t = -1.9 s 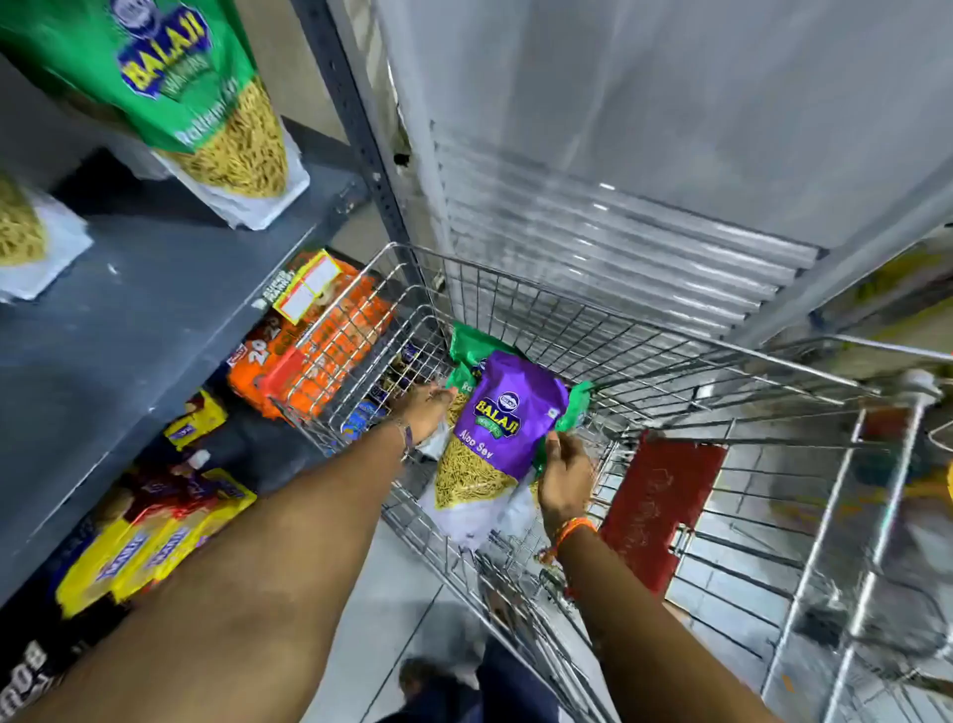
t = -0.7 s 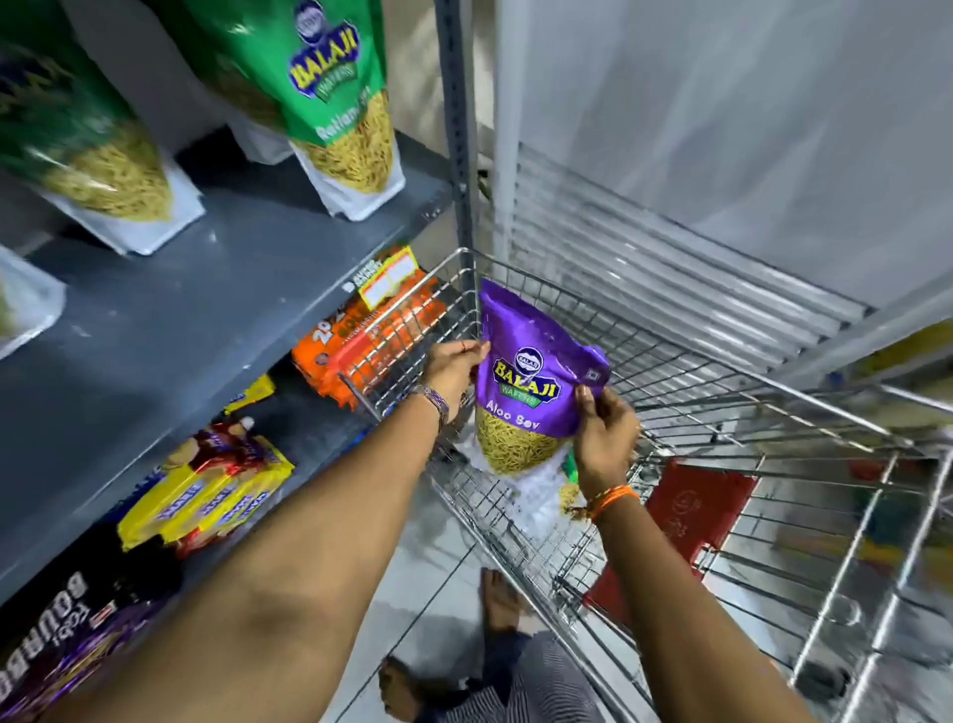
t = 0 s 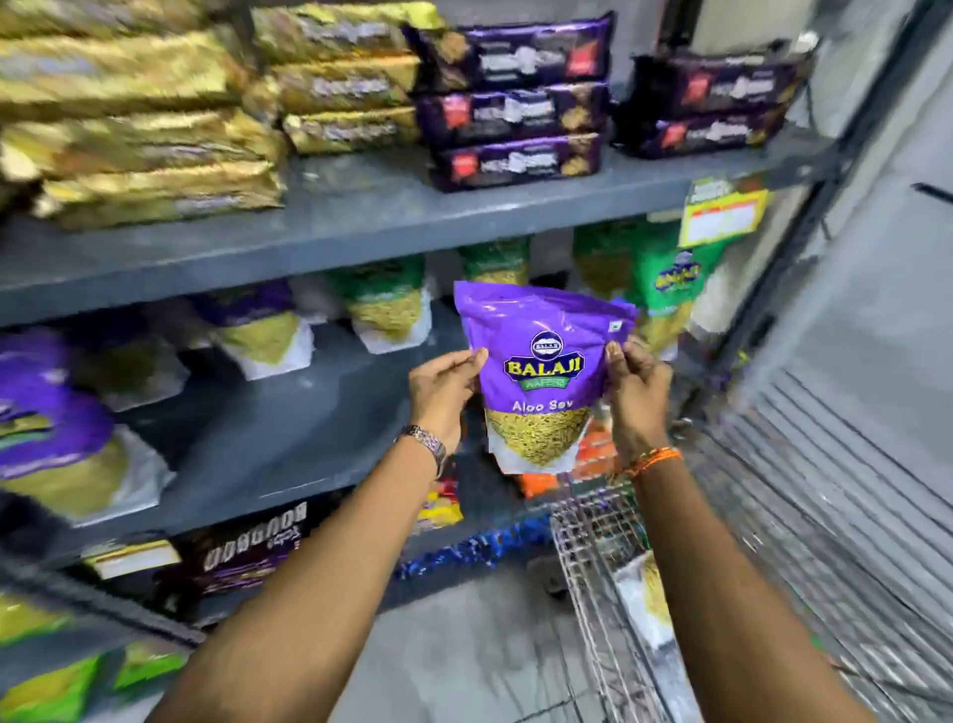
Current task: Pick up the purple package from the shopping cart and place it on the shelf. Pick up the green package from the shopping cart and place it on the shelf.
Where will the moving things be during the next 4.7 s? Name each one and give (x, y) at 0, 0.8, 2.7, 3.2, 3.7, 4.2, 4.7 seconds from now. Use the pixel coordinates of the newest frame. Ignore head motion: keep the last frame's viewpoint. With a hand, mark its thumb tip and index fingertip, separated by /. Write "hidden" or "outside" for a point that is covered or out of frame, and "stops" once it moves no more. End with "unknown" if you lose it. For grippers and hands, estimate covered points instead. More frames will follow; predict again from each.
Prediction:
purple Balaji Aloo Sev pouch: (541, 379) (229, 380) hidden hidden hidden hidden (224, 391)
green Balaji Ratlami Sev pouch: (649, 596) hidden (667, 580) (649, 592) (651, 587) (679, 492) (565, 342)
left hand: (477, 361)/(472, 357) (133, 397)/(133, 383) (674, 567)/(663, 548) (658, 602)/(626, 549) (651, 596)/(620, 554) (672, 528)/(642, 469) (587, 402)/(539, 374)
right hand: (591, 347)/(585, 361) (271, 331)/(260, 336) (728, 592)/(736, 592) (727, 584)/(731, 589) (746, 565)/(741, 572) (804, 449)/(796, 450) (657, 272)/(661, 277)

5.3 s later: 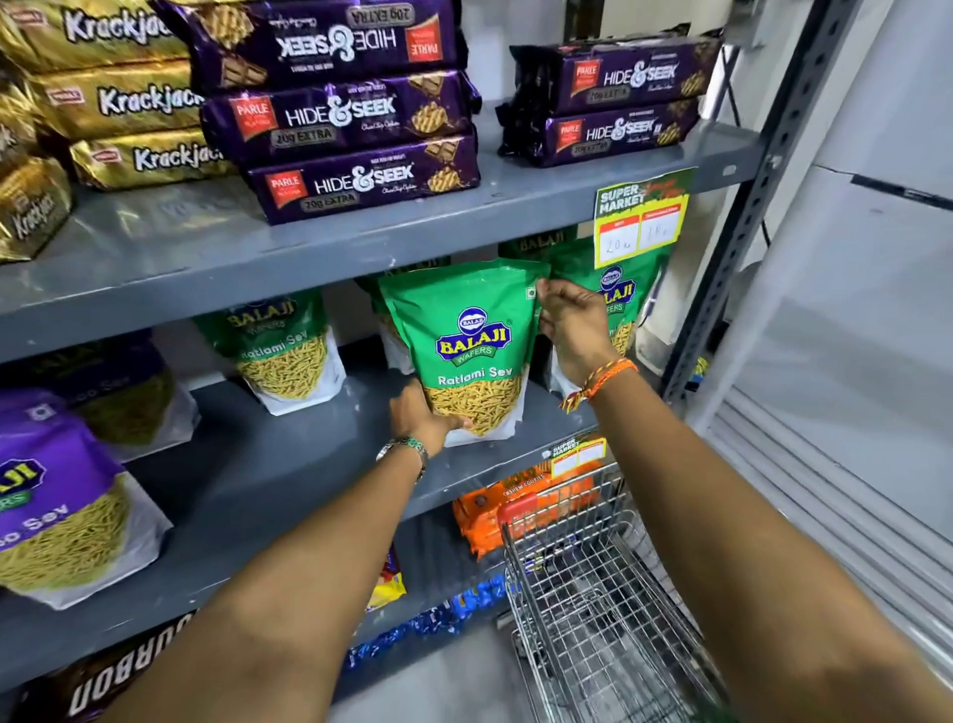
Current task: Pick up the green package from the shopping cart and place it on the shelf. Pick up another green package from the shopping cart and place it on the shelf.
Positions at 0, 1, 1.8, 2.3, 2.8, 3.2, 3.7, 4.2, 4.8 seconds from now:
green Balaji Ratlami Sev pouch: outside outside outside outside (744, 625) (475, 472) (294, 422) (275, 429) (295, 423)
left hand: (476, 425)/(436, 395) (707, 719)/(667, 639) outside/(663, 721) outside (656, 709)/(670, 611) (454, 580)/(462, 512) (285, 502)/(287, 454) (241, 382)/(221, 367) (335, 505)/(289, 456)
right hand: (533, 290)/(533, 291) outside outside outside (813, 597)/(824, 592) (542, 397)/(552, 415) (340, 354)/(348, 363) (367, 365)/(376, 364) (477, 421)/(507, 379)

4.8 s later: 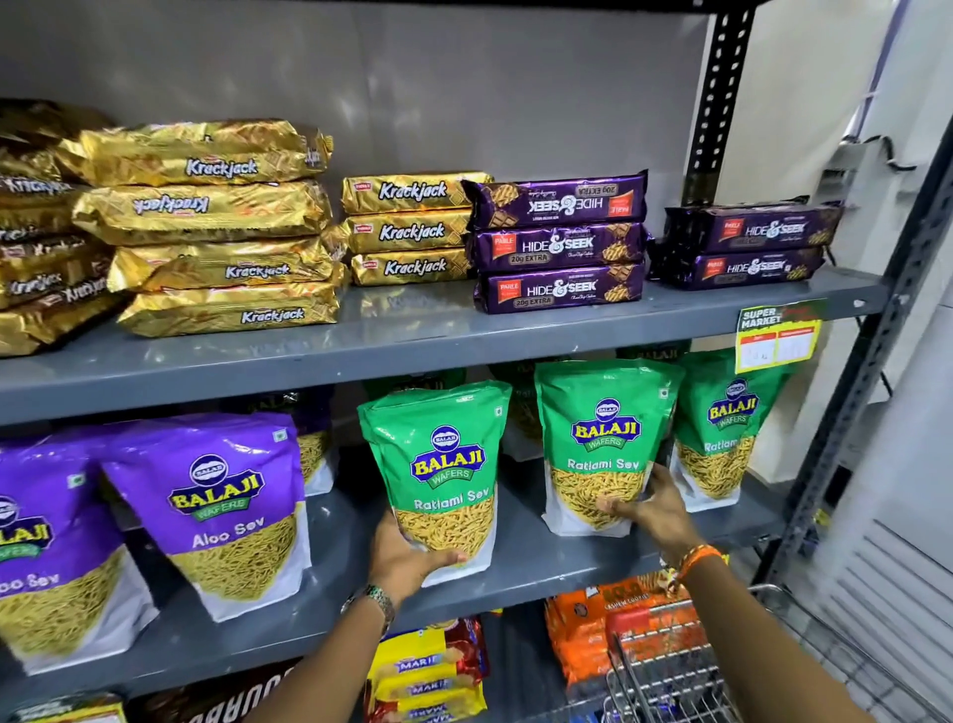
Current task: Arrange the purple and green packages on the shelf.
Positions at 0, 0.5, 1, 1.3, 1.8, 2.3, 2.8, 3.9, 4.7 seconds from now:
purple Balaji Aloo Sev pouch: (220, 511) (220, 511) (220, 511) (220, 511) (220, 511) (220, 511) (248, 507) (252, 506) (244, 508)
green Balaji Ratlami Sev pouch: (602, 444) (584, 452) stops
green Balaji Ratlami Sev pouch: (444, 480) (423, 482) (420, 480) (418, 477) (425, 478) stops
left hand: (468, 565)/(427, 512) (444, 565)/(413, 514) (443, 565)/(409, 515) (443, 563)/(410, 513) (399, 549)/(358, 503) (179, 603)/(164, 581) (217, 594)/(215, 556) (214, 613)/(212, 560) (243, 595)/(238, 551)
right hand: (599, 509)/(626, 474) (591, 508)/(597, 476) (590, 508)/(597, 477) (590, 509)/(598, 474) (603, 501)/(634, 473) (294, 575)/(313, 521) (288, 564)/(299, 521) (299, 562)/(310, 522) (376, 566)/(468, 527)

